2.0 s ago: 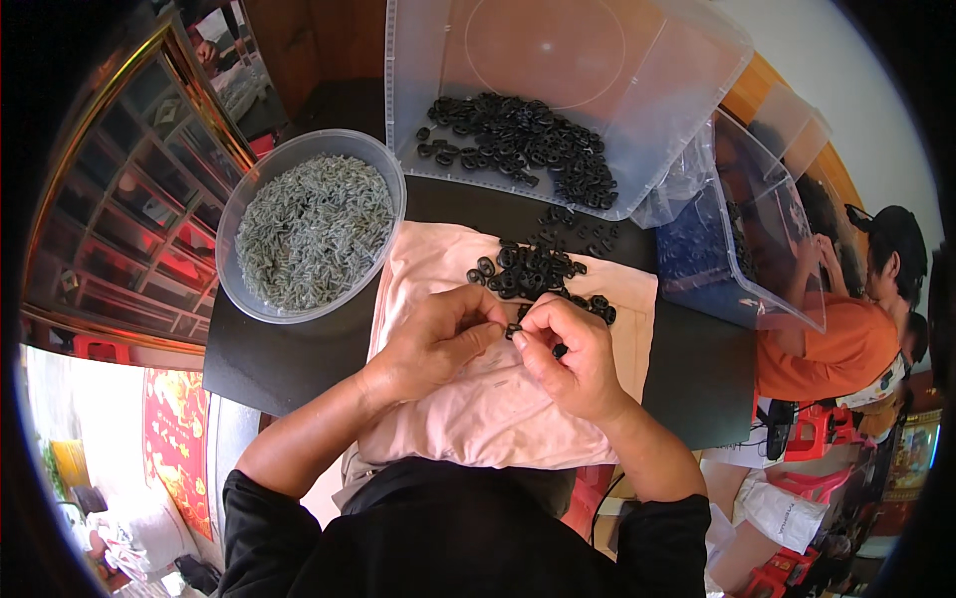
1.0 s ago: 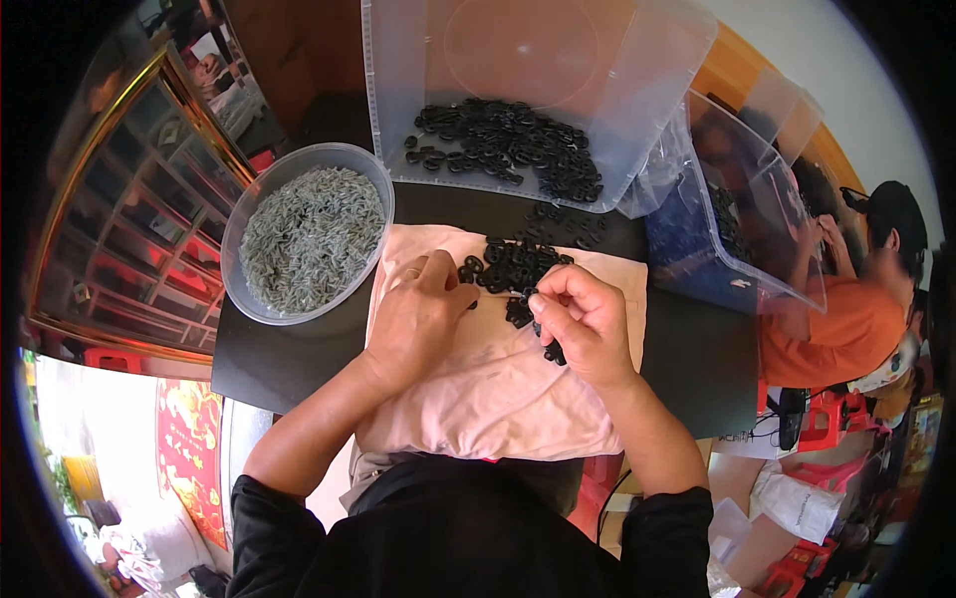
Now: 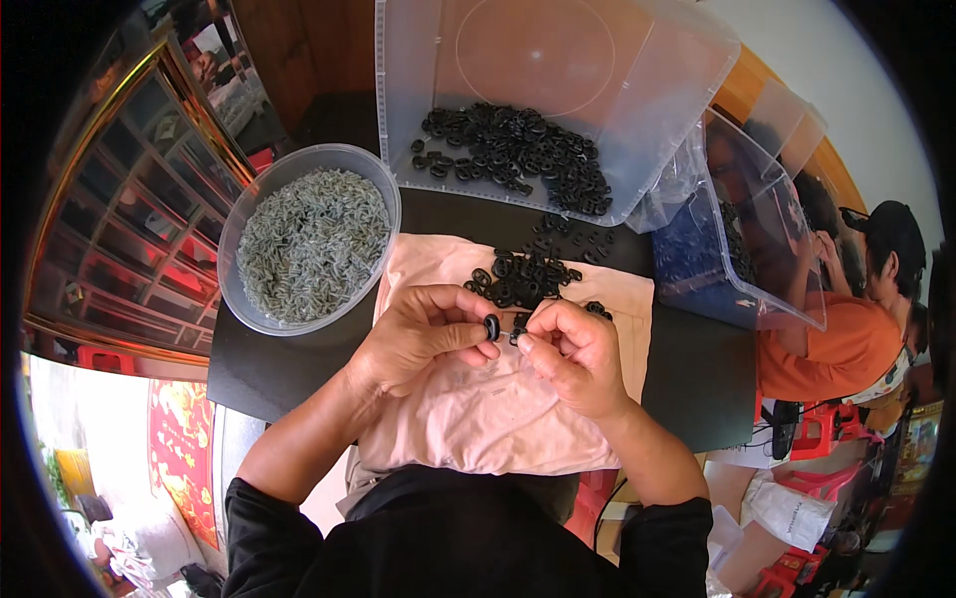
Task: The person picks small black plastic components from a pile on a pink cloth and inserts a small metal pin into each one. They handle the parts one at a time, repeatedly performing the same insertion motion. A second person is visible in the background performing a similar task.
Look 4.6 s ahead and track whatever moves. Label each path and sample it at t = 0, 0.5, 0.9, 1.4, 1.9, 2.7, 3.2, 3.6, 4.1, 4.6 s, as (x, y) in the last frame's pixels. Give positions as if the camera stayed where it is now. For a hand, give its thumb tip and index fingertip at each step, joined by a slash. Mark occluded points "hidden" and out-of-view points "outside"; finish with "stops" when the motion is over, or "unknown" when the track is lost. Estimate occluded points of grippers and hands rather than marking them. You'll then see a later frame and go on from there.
left hand: (484, 329)/(493, 314) (485, 333)/(496, 321) (480, 324)/(491, 315) (488, 338)/(484, 325) (494, 350)/(488, 324) stops

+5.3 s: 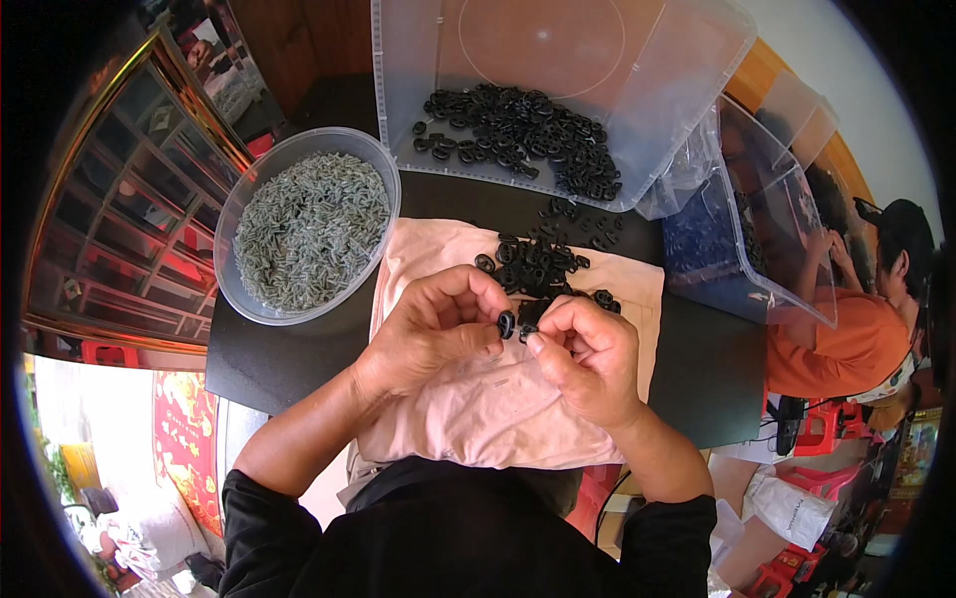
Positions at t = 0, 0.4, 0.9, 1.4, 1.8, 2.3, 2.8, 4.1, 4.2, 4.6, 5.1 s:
small black plastic clip: (526, 333) (525, 334) (529, 329) (547, 341) (535, 345) (533, 343) (527, 334) (521, 351) (520, 354) (516, 360) hidden
black oval plastic cap: (506, 324) (508, 322) (504, 318) (496, 324) (507, 334) (509, 331) (515, 329) (517, 350) (517, 352) (513, 359) hidden
left hand: (501, 337)/(503, 309) (502, 336)/(505, 311) (501, 332)/(501, 307) (490, 328)/(497, 309) (501, 345)/(505, 322) (504, 346)/(505, 319) (503, 345)/(513, 320) (504, 346)/(504, 299) (505, 347)/(505, 303) (504, 354)/(503, 324) (471, 286)/(472, 270)
right hand: (534, 342)/(548, 346) (533, 340)/(547, 346) (536, 334)/(551, 341) (550, 346)/(567, 352) (542, 352)/(556, 358) (540, 348)/(555, 354) (533, 341)/(547, 349) (521, 362)/(509, 327) (522, 363)/(509, 329) (518, 368)/(507, 340) (722, 285)/(730, 253)

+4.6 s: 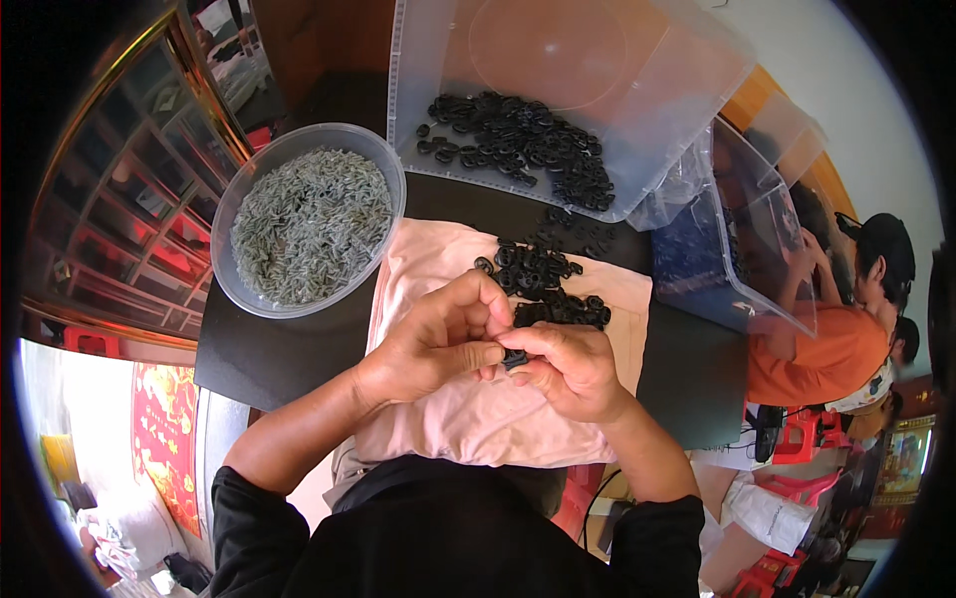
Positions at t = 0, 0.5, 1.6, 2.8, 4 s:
left hand: (504, 353)/(504, 323) (474, 286)/(475, 270) (480, 297)/(478, 292) (481, 290)/(479, 286) (486, 300)/(489, 296)
right hand: (516, 367)/(507, 339) (710, 292)/(719, 263) (572, 209)/(575, 215) (557, 209)/(558, 206) (525, 313)/(532, 306)

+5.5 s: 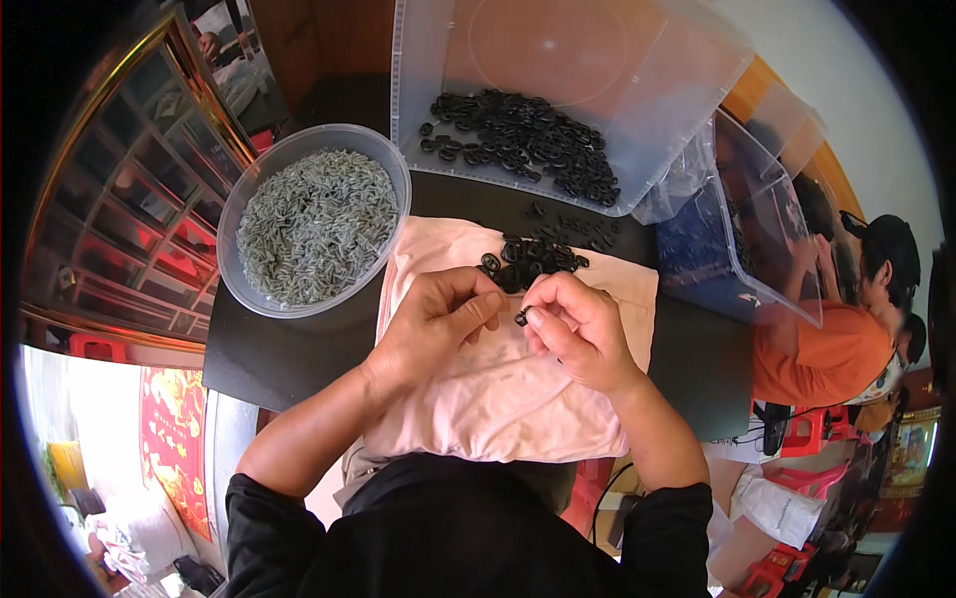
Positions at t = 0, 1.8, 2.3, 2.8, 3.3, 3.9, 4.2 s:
small black plastic clip: (523, 317) (516, 315) (543, 292) (564, 275) (553, 279) (560, 298) (559, 309)
small metal pin: hidden (510, 311) (532, 288) (554, 271) (543, 276) (547, 295) (550, 306)
left hand: (501, 298)/(505, 312) (504, 312)/(506, 323) (494, 305)/(496, 297) (453, 287)/(460, 272) (477, 279)/(472, 271) (520, 303)/(522, 307) (515, 302)/(521, 304)
right hand: (529, 315)/(533, 319) (521, 320)/(533, 324) (547, 288)/(553, 299) (571, 270)/(575, 282) (562, 278)/(564, 289) (572, 291)/(568, 301) (564, 307)/(572, 318)

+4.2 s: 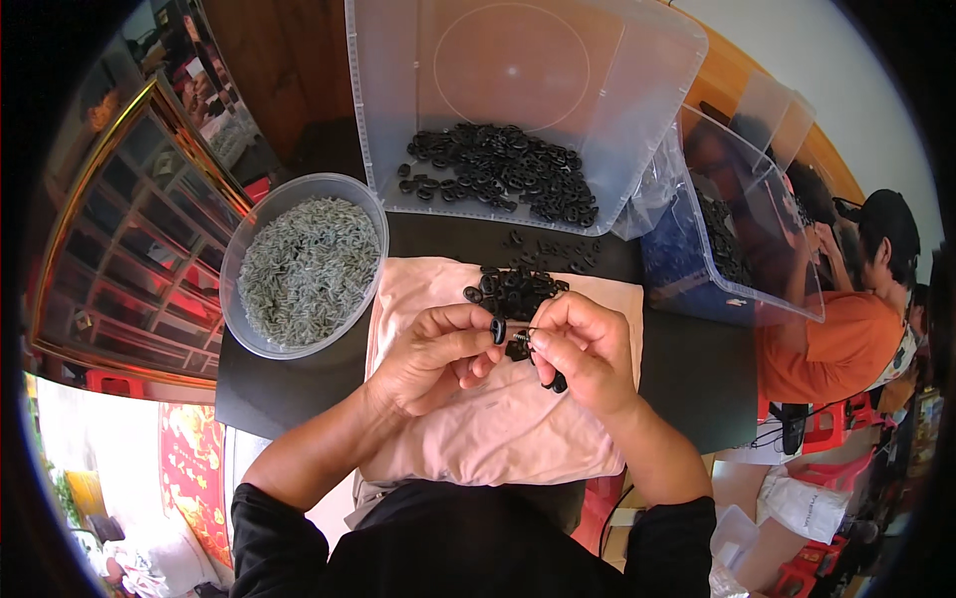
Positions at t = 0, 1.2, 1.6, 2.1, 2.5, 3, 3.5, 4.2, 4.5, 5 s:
small black plastic clip: (530, 338) (520, 343) (515, 342) (512, 346) (505, 364) (506, 364) (780, 232) hidden hidden hidden
black oval plastic cap: (497, 330) (508, 335) (508, 333) (504, 338) (502, 360) (501, 364) (780, 230) hidden hidden hidden
left hand: (487, 334)/(495, 335) (500, 344)/(498, 339) (501, 342)/(499, 341) (496, 352)/(500, 347) (494, 368)/(504, 362) (496, 367)/(501, 368) (467, 285)/(472, 298) (478, 375)/(467, 369) (478, 382)/(473, 373) (480, 376)/(477, 365)
right hand: (535, 335)/(544, 345) (525, 341)/(540, 350) (522, 340)/(535, 349) (520, 349)/(527, 348) (512, 372)/(496, 347) (507, 370)/(498, 350) (779, 237)/(782, 209) (527, 345)/(516, 339) (528, 349)/(511, 338) (516, 345)/(520, 339)

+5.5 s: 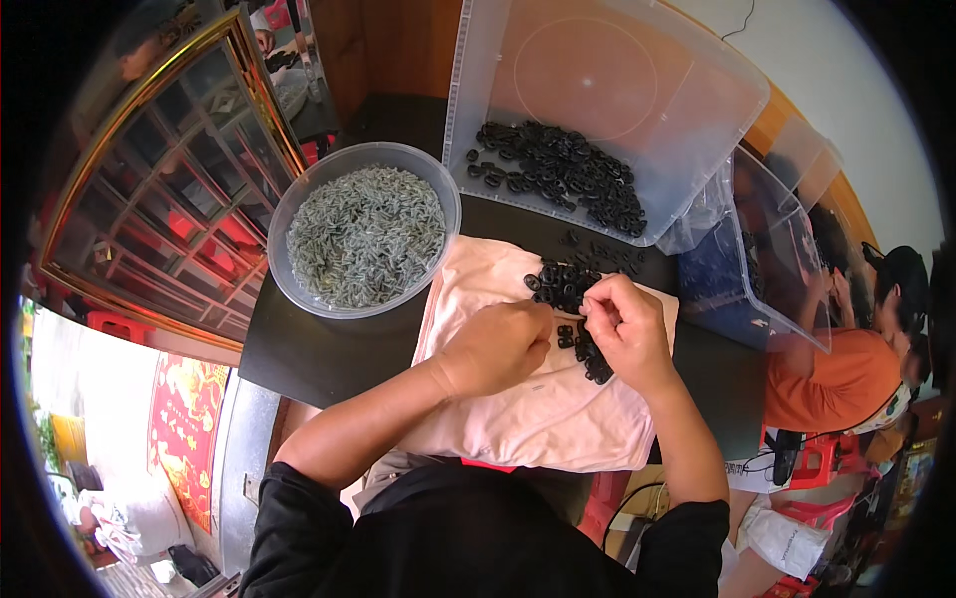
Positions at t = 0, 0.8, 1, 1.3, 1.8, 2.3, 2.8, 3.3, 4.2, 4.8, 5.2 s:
small black plastic clip: hidden hidden (581, 328) (577, 332) (569, 332) (568, 332) (627, 289) (619, 295) (604, 306) (595, 321) (594, 321)
small metal pin: hidden hidden hidden hidden (562, 327) (564, 331) (619, 287) (612, 292) (595, 305) (587, 322) (585, 319)
black oval plastic cap: hidden hidden hidden hidden hidden hidden hidden hidden (551, 303) (575, 326) (574, 323)
left hand: (542, 346)/(535, 340) (543, 337)/(546, 326) (546, 331)/(545, 322) (555, 328)/(557, 324) (558, 328)/(560, 331) (558, 336)/(558, 336) (545, 322)/(550, 311) (528, 311)/(530, 289) (544, 302)/(553, 299) (569, 333)/(577, 327) (568, 321)/(582, 316)
right hand: (590, 308)/(592, 305) (590, 331)/(578, 324) (588, 334)/(581, 323) (584, 333)/(581, 322) (579, 333)/(580, 323) (576, 336)/(578, 336) (630, 291)/(631, 276) (624, 297)/(625, 280) (609, 312)/(610, 294) (602, 328)/(602, 310) (603, 325)/(603, 307)

